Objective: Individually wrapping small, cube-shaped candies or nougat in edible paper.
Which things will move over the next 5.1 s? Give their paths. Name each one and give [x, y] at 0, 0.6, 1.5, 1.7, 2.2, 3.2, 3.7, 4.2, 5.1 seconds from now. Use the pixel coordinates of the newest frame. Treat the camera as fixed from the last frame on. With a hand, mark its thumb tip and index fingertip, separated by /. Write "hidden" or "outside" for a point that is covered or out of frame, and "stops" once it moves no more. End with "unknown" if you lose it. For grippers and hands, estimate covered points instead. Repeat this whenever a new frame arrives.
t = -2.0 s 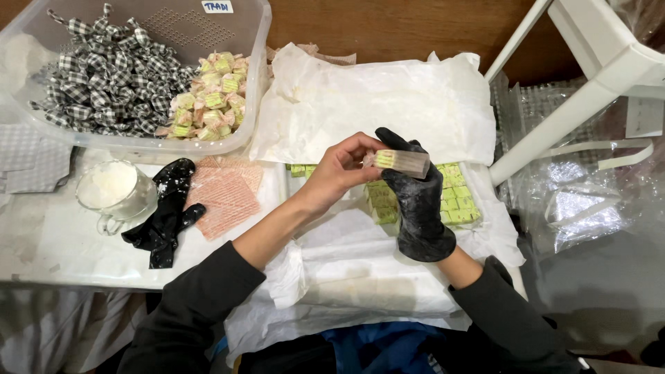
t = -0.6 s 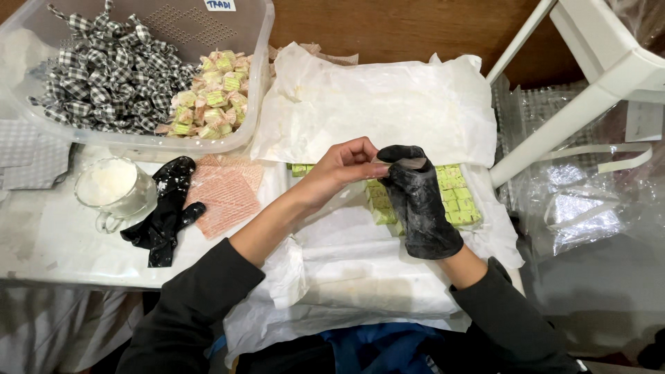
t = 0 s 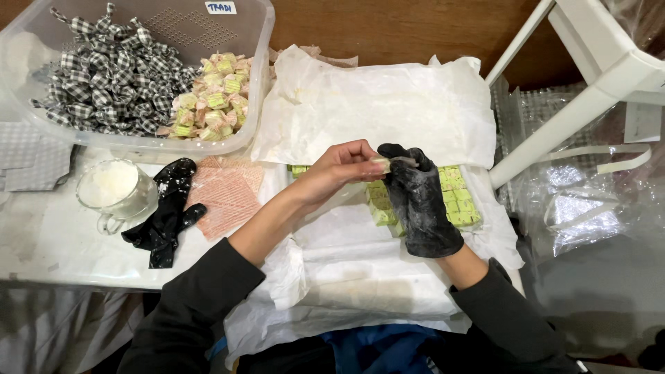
left hand: [383, 165]/[381, 166] [385, 175]/[380, 165] [385, 176]/[372, 164] [386, 178]/[373, 166] [383, 174]/[375, 164] [386, 172]/[377, 161] [386, 175]/[378, 166] [380, 172]/[375, 168] [378, 169]/[372, 161]
right hand: [396, 164]/[400, 158] [397, 151]/[396, 159] [396, 156]/[399, 145] [396, 156]/[400, 153] [392, 154]/[397, 154] [396, 154]/[386, 143] [398, 154]/[393, 150] [397, 155]/[402, 151] [392, 149]/[398, 149]

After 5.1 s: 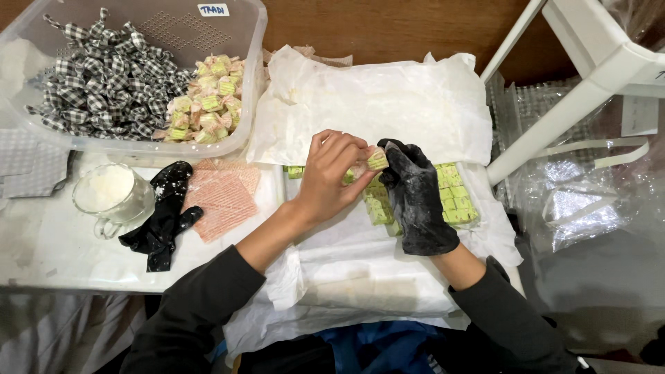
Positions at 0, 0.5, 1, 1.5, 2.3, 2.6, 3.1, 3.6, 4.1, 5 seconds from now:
green nougat cube in pink-striped wrapper: [377, 160] [379, 164] [379, 162] [384, 168] [397, 156] [384, 163] [378, 162] [381, 170] [375, 162] [378, 158]
left hand: [374, 168]/[368, 160] [374, 168]/[371, 163] [376, 170]/[370, 162] [377, 168]/[375, 166] [369, 169]/[371, 167] [380, 170]/[383, 168] [389, 182]/[389, 161] [391, 187]/[391, 161] [385, 177]/[383, 148] [387, 180]/[376, 132]
right hand: [389, 148]/[394, 147] [391, 150]/[392, 158] [388, 148]/[385, 157] [390, 148]/[385, 179] [412, 147]/[402, 178] [410, 145]/[399, 168] [410, 151]/[398, 159] [414, 162]/[400, 153] [387, 160]/[404, 139] [397, 150]/[394, 156]

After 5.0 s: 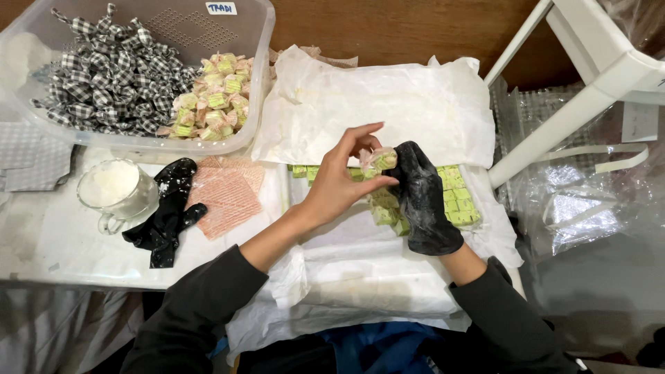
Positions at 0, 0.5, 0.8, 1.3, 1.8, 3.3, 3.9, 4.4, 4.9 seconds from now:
left hand: [394, 180]/[383, 133] [375, 155]/[368, 183] [379, 159]/[366, 182] [381, 161]/[374, 185] [381, 162]/[376, 187] [367, 152]/[367, 178] [350, 149]/[366, 176] [366, 166]/[364, 176] [371, 155]/[370, 168]
right hand: [402, 151]/[399, 157] [405, 147]/[400, 169] [402, 149]/[400, 171] [401, 153]/[395, 171] [400, 154]/[393, 168] [406, 152]/[393, 178] [402, 154]/[394, 175] [412, 161]/[401, 170] [411, 158]/[397, 171]

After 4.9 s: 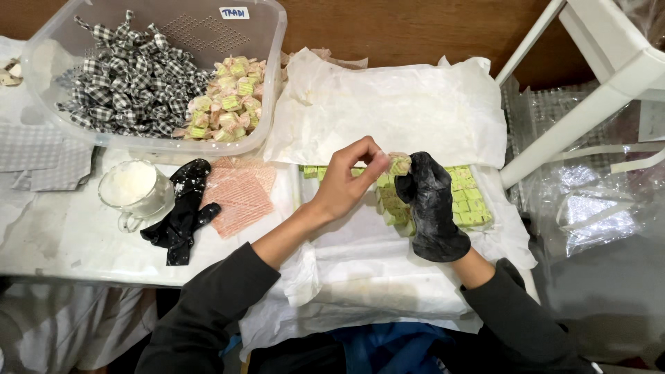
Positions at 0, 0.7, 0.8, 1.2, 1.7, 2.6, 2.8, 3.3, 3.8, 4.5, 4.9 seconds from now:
green nougat cube in pink-striped wrapper: [398, 164] [391, 161] [396, 159] [385, 168] [274, 117] [249, 112] hidden hidden hidden hidden hidden
translucent pink-striped wrapper sheet: hidden hidden hidden hidden hidden hidden hidden [244, 178] [225, 194] [241, 200] [334, 160]
left hand: [381, 155]/[381, 168] [377, 149]/[379, 166] [382, 158]/[377, 147] [383, 180]/[386, 159] [282, 129]/[276, 112] [255, 119]/[245, 102] [265, 143]/[253, 126] [268, 203]/[248, 177] [219, 228]/[218, 191] [232, 210]/[231, 210] [317, 159]/[329, 159]
right hand: [421, 158]/[407, 171] [378, 172]/[402, 141] [380, 173]/[403, 143] [378, 179]/[409, 141] [415, 222]/[432, 180] [401, 243]/[403, 207] [403, 230]/[403, 199] [352, 220]/[342, 207] [330, 221]/[314, 212] [326, 222]/[318, 208] [341, 198]/[347, 175]

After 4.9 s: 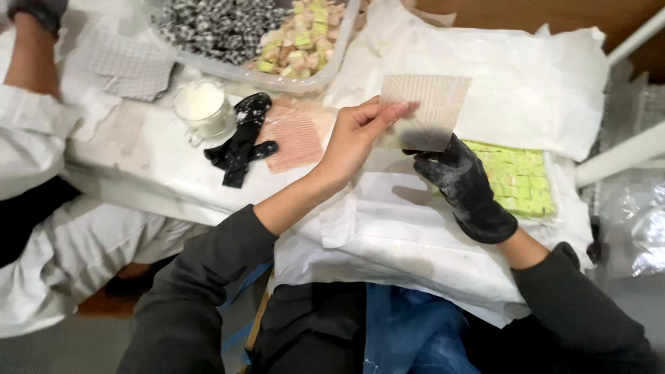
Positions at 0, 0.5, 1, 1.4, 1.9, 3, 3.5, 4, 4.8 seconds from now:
translucent pink-striped wrapper sheet: [423, 111] [460, 124] [427, 135] [417, 145] stops
left hand: [405, 107]/[416, 111] [432, 129]/[433, 146] [417, 112]/[404, 125] [411, 127]/[409, 136] stops
right hand: [411, 163]/[421, 140] [485, 114]/[491, 112] [504, 127]/[500, 123] [430, 196]/[465, 179] [454, 174]/[470, 174] [438, 197]/[431, 169] [447, 196]/[434, 166] [449, 179]/[445, 155] [451, 168]/[450, 141]

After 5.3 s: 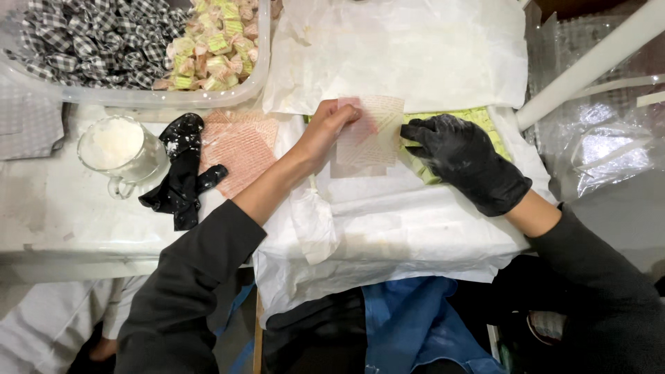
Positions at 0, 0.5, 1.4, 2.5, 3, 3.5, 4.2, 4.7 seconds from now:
unwrapped green nougat cube: hidden hidden hidden [406, 134] [416, 136] [425, 138] [459, 108] [472, 92]
left hand: [359, 116]/[353, 122] [359, 116]/[355, 124] [358, 115]/[354, 123] [357, 116]/[352, 122] [366, 112]/[373, 119] [369, 107]/[372, 112] [362, 108]/[365, 115] [365, 107]/[371, 110]
right hand: [410, 149]/[407, 129] [403, 159]/[398, 131] [405, 134]/[405, 119] [396, 155]/[400, 122] [402, 170]/[409, 151] [396, 153]/[403, 123] [496, 66]/[459, 97] [466, 77]/[460, 66]

